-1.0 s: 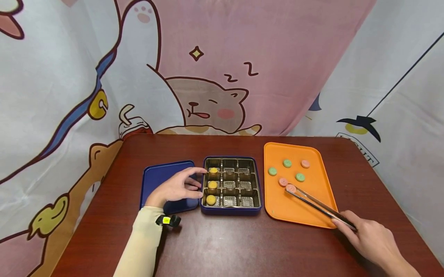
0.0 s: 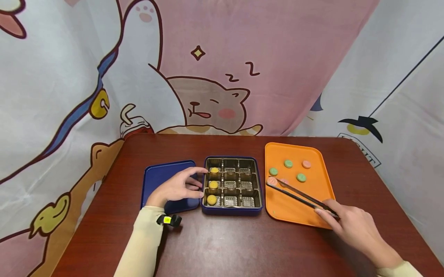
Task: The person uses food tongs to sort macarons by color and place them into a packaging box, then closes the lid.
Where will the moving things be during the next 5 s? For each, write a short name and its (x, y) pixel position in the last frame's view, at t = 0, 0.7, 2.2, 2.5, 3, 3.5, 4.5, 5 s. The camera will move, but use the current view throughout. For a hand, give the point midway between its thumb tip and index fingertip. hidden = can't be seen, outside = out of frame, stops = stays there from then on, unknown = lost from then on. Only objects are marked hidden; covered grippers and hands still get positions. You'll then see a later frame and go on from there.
metal food tongs: (305, 199) (282, 197) (263, 204) (264, 204) (282, 199) (301, 197) (312, 195) (312, 197)
pink macaron: (272, 182) (250, 184) (229, 202) stops
right hand: (326, 212) (304, 210) (287, 213) (288, 213) (304, 212) (321, 210) (332, 209) (333, 212)

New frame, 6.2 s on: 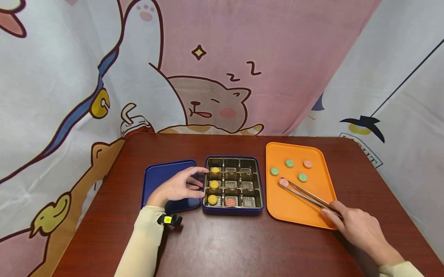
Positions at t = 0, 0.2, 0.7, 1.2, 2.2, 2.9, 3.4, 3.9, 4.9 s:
metal food tongs: (312, 199) (312, 199) (311, 197) (307, 194) (285, 191) (261, 189) (260, 186) (260, 187) (290, 180)
pink macaron: (284, 182) (284, 183) (283, 180) (278, 177) (254, 177) (233, 179) (232, 184) stops
right hand: (333, 215) (333, 215) (332, 213) (329, 209) (306, 204) (285, 201) (282, 198) (283, 199) (312, 194)

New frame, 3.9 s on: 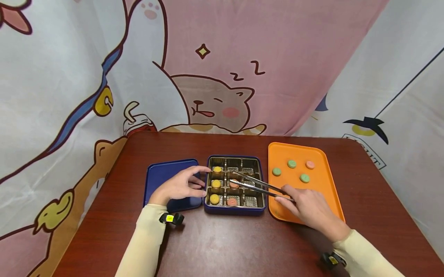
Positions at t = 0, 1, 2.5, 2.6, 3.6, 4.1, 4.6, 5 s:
metal food tongs: (262, 187) (293, 180) (332, 178) (332, 179) (334, 182) (334, 182) (332, 181) (326, 179)
pink macaron: (310, 164) (310, 164) (310, 164) (310, 164) (310, 164) (311, 164) (309, 163) (302, 160)
right hand: (285, 199) (315, 195) (353, 193) (354, 193) (354, 195) (354, 195) (352, 195) (346, 193)

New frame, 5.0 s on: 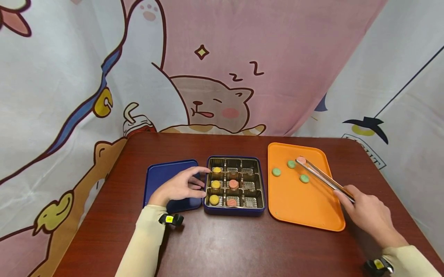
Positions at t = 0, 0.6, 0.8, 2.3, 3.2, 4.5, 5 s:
metal food tongs: (325, 179) (308, 178) (301, 178) (260, 174) (260, 174) (296, 175) (304, 179)
pink macaron: (301, 160) (281, 159) (275, 160) (234, 163) (231, 171) stops
right hand: (345, 193) (327, 192) (321, 192) (280, 186) (280, 186) (316, 189) (323, 193)

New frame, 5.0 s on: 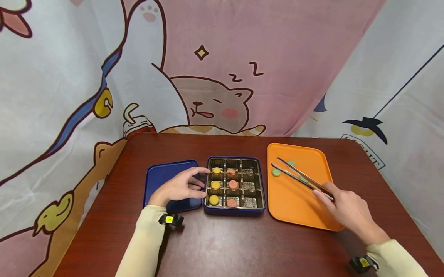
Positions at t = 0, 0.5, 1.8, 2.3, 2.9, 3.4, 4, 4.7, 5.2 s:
metal food tongs: (304, 179) (304, 182) (301, 185) (302, 185) (303, 185) (302, 184) (295, 189) (287, 201) (286, 208)
green macaron: (276, 172) (276, 172) (277, 172) (276, 172) (277, 170) (275, 168) (265, 174) (254, 188) (252, 196)
right hand: (323, 193) (323, 196) (321, 198) (322, 199) (324, 199) (324, 199) (317, 203) (310, 215) (310, 222)

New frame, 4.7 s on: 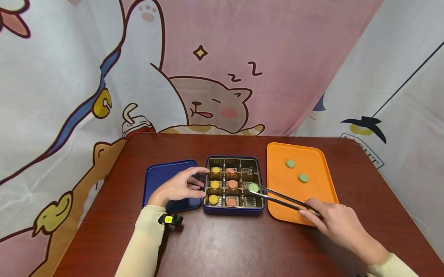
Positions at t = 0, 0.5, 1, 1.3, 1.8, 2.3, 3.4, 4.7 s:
metal food tongs: (286, 201) (285, 208) (285, 207) (285, 207) (289, 203) (301, 197) (332, 194) (330, 195)
green macaron: (253, 188) (252, 196) stops
right hand: (309, 214) (310, 221) (309, 219) (309, 218) (313, 216) (324, 211) (352, 208) (349, 208)

